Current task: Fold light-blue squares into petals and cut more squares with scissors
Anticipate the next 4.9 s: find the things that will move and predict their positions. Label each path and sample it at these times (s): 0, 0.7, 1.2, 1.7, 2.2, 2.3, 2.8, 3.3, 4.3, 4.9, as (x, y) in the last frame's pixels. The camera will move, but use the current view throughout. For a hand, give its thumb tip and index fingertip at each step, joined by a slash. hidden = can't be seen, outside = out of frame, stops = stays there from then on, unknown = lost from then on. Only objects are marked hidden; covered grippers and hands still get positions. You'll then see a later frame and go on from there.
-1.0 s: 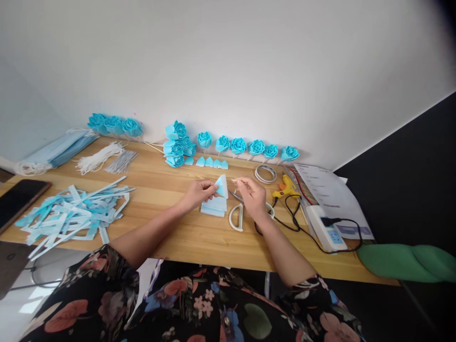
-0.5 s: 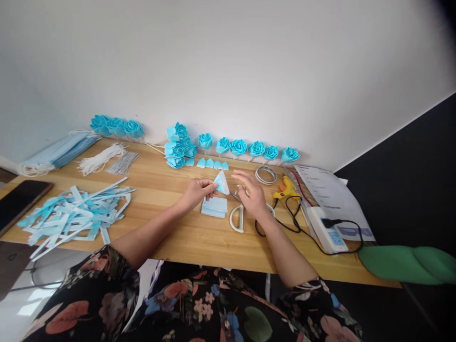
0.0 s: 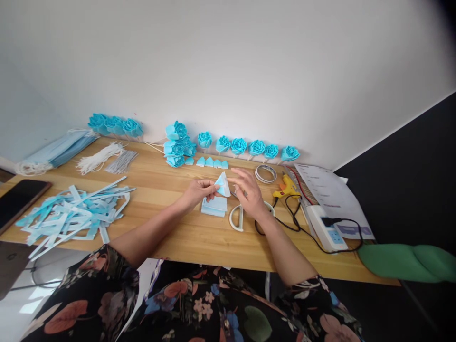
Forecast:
light-blue folded fabric petal: (222, 186) (218, 178) (220, 179) (220, 180) stops
small thin white stick: (232, 191) (224, 199) (225, 197) (225, 196) (225, 197) (225, 198) (236, 190) (233, 192) (227, 197) (227, 195)
right hand: (238, 186)/(227, 180) (226, 198)/(217, 187) (227, 196)/(218, 185) (228, 195)/(219, 186) (227, 196)/(219, 186) (227, 196)/(219, 186) (237, 190)/(228, 182) (229, 200)/(219, 197) (230, 195)/(220, 191) (230, 194)/(221, 190)

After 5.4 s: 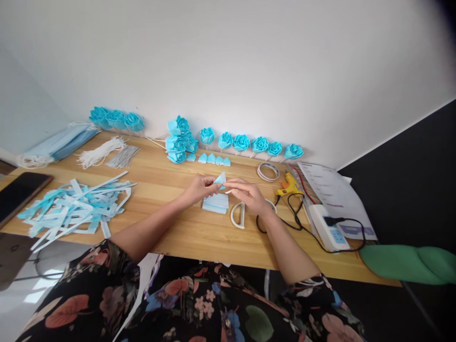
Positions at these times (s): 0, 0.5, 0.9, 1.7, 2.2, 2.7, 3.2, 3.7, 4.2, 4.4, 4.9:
small thin white stick: (228, 192) (229, 195) (228, 197) (228, 198) (231, 195) (230, 198) (230, 201) (231, 200) (234, 187) stops
right hand: (232, 190)/(223, 186) (232, 194)/(222, 184) (232, 196)/(221, 185) (231, 198)/(221, 189) (235, 193)/(222, 186) (233, 199)/(222, 187) (233, 201)/(223, 184) (233, 198)/(222, 186) (238, 185)/(227, 187) stops

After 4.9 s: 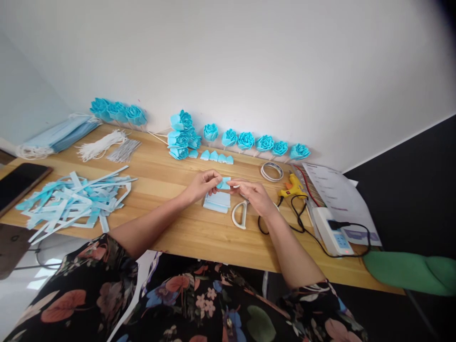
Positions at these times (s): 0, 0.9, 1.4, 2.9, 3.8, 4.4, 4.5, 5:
left hand: (225, 179)/(219, 184) (223, 183)/(219, 186) (227, 187)/(219, 190) (230, 187)/(223, 191) (229, 190)/(221, 192) (225, 179)/(216, 184) stops
right hand: (239, 186)/(228, 185) (237, 183)/(229, 181) (232, 188)/(226, 185) (230, 187)/(229, 170) (232, 185)/(231, 170) (258, 184)/(256, 186) (257, 185)/(258, 192) (256, 188)/(255, 190)

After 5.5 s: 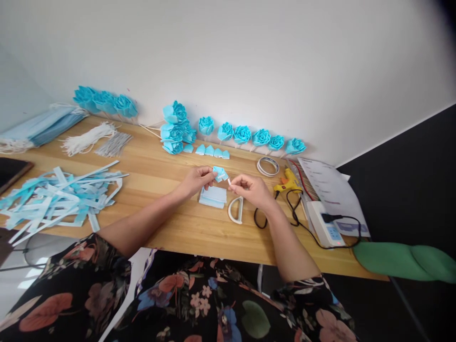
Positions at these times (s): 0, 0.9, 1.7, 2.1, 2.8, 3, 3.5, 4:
light-blue folded fabric petal: (220, 174) (225, 185) (225, 181) (224, 178) (220, 174) stops
left hand: (220, 174)/(214, 181) (224, 184)/(218, 192) (223, 180)/(219, 188) (222, 177)/(216, 187) (219, 173)/(219, 178) (220, 173)/(219, 179) (221, 175)/(218, 182) (223, 181)/(217, 186)
right hand: (230, 187)/(231, 188) (230, 191)/(232, 193) (229, 183)/(229, 183) (231, 181)/(227, 175) (232, 180)/(232, 181) (227, 182)/(226, 183) stops

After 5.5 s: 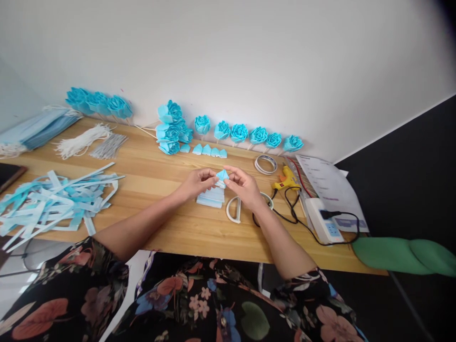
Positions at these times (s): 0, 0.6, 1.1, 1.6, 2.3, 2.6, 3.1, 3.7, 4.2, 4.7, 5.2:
small thin white stick: hidden hidden hidden hidden (235, 176) (231, 177) (229, 179) (230, 180) (231, 176) (224, 184) (223, 179)
left hand: (221, 180)/(215, 183) (218, 174)/(212, 177) (218, 175)/(212, 178) (218, 174)/(212, 178) (220, 174)/(214, 178) (220, 176)/(216, 179) (219, 176)/(215, 181) (220, 176)/(215, 179) (215, 177)/(220, 170) (222, 186)/(223, 188) (222, 180)/(218, 187)
right hand: (225, 180)/(222, 168) (239, 180)/(233, 179) (236, 181)/(236, 184) (238, 178)/(234, 180) (239, 175)/(234, 171) (235, 176)/(232, 171) (232, 179)/(229, 172) (233, 179)/(225, 178) (234, 176)/(229, 163) (225, 184)/(220, 167) (226, 181)/(225, 175)

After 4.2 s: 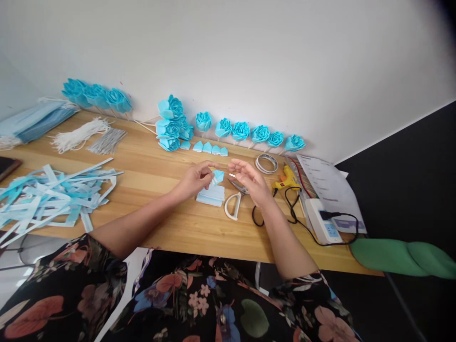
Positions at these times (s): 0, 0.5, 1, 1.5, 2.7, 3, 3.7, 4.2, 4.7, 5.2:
small thin white stick: (232, 175) (225, 182) (224, 177) (237, 172) hidden hidden hidden hidden hidden hidden
left hand: (216, 175)/(220, 168) (223, 184)/(223, 187) (223, 179)/(219, 185) (221, 180)/(223, 159) (220, 183)/(226, 161) (221, 184)/(226, 161) (222, 183)/(225, 159) (221, 175)/(222, 169) (222, 180)/(213, 185) (220, 180)/(214, 183)
right hand: (235, 175)/(230, 161) (226, 182)/(221, 165) (227, 179)/(226, 174) (238, 171)/(238, 174) (227, 185)/(227, 187) (227, 184)/(226, 186) (222, 181)/(221, 167) (231, 175)/(230, 163) (225, 178)/(224, 166) (227, 177)/(223, 167)

